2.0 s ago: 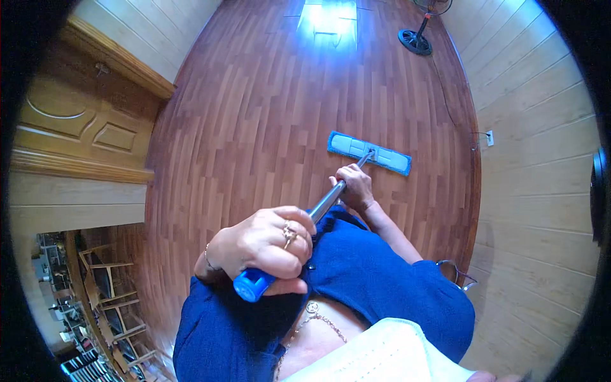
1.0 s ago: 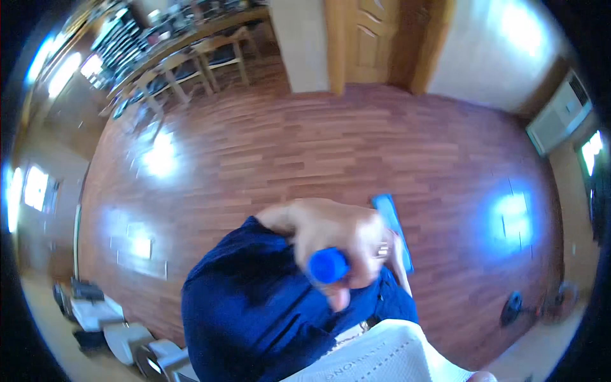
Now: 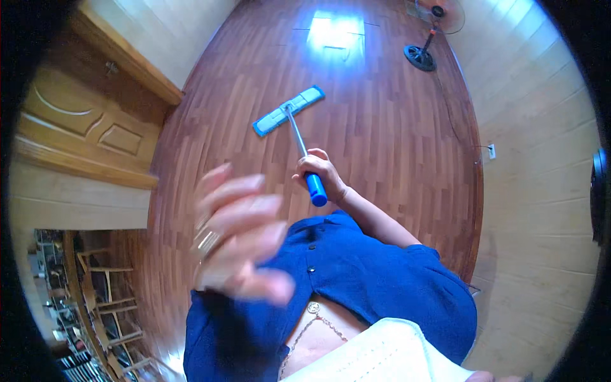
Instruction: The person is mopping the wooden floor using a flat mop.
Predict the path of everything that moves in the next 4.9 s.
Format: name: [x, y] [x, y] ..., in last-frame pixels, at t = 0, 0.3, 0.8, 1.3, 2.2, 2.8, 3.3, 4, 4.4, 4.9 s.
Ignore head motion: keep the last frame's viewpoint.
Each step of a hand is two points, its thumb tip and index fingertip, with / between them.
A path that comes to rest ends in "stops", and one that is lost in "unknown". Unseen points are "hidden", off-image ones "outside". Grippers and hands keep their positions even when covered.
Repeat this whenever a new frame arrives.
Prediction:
flat mop with blue head and metal handle: [299, 138] [344, 98] [464, 94] [466, 92] [391, 34] [387, 24] [393, 29] [432, 23] [416, 9] [414, 8]
left hand: [296, 298]/[287, 232] [406, 359]/[490, 374] unknown
right hand: [300, 180]/[307, 177] [349, 134]/[357, 130] [522, 158]/[525, 140] [529, 157]/[524, 151] [459, 26]/[454, 35] [418, 15]/[421, 20] [422, 22]/[423, 25] [447, 10]/[451, 17] [448, 10]/[449, 10] [457, 9]/[457, 11]

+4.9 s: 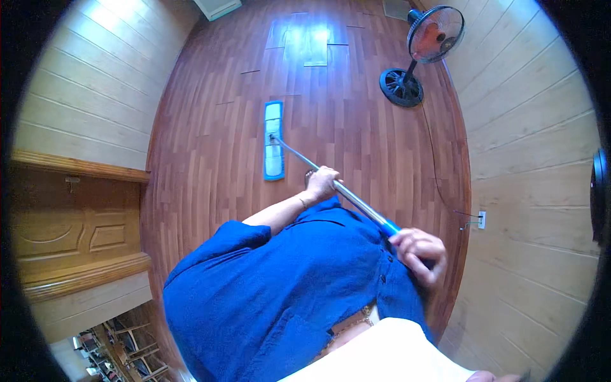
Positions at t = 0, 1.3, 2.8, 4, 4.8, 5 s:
flat mop with blue head and metal handle: [323, 173] [282, 53] outside outside outside outside
left hand: [342, 184]/[336, 183] [308, 79]/[304, 78] [318, 18]/[313, 18] outside outside outside
right hand: [407, 259]/[407, 263] [307, 63]/[309, 65] outside outside outside outside

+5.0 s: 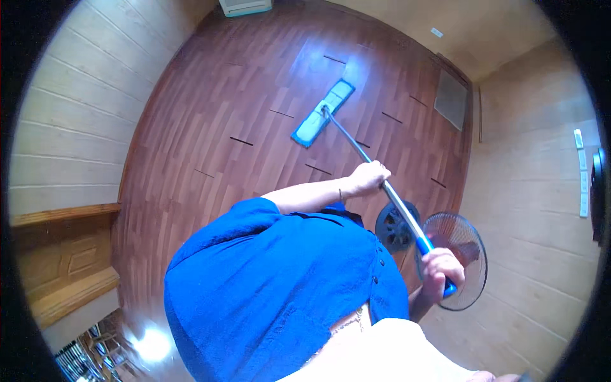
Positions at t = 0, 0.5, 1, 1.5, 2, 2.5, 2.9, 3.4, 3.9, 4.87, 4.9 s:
flat mop with blue head and metal handle: [372, 166] [382, 107] [352, 91] [286, 90] [251, 109] [272, 122] [263, 89] [274, 82] [251, 123] [167, 279] [170, 288]
left hand: [385, 185]/[384, 181] [388, 127]/[390, 124] [377, 109]/[369, 110] [313, 101]/[312, 99] [274, 110]/[277, 109] [317, 101]/[302, 103] [287, 81]/[283, 85] [279, 85]/[277, 87] [259, 117]/[257, 118] [182, 238]/[182, 245] [181, 244]/[181, 251]
right hand: [439, 276]/[434, 271] [469, 165]/[462, 168] [484, 127]/[476, 131] [395, 101]/[394, 107] [333, 139]/[339, 132] [422, 29]/[422, 40] outside outside [313, 12]/[309, 17] [139, 226]/[130, 220] [142, 238]/[133, 235]

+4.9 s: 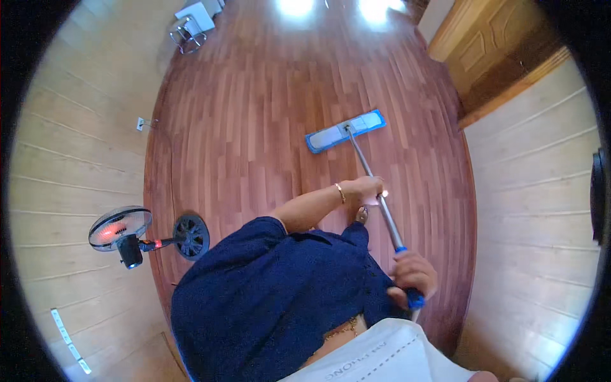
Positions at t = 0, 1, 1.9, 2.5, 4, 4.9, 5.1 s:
flat mop with blue head and metal handle: [373, 180] [435, 72] [379, 29] outside outside outside outside
left hand: [381, 202]/[379, 197] [471, 101]/[471, 97] [417, 40]/[407, 36] outside outside outside outside
right hand: [390, 296]/[405, 284] [411, 99]/[413, 90] [363, 52]/[364, 48] [324, 23]/[328, 21] outside outside outside

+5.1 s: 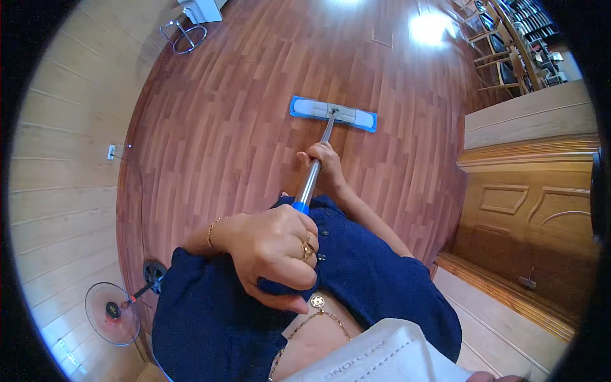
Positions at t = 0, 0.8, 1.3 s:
flat mop with blue head and metal handle: [322, 149] [359, 55] [393, 38]
left hand: [305, 306]/[286, 278] [370, 99]/[357, 88] [411, 57]/[408, 53]
right hand: [301, 154]/[309, 159] [330, 77]/[337, 81] [365, 54]/[370, 55]

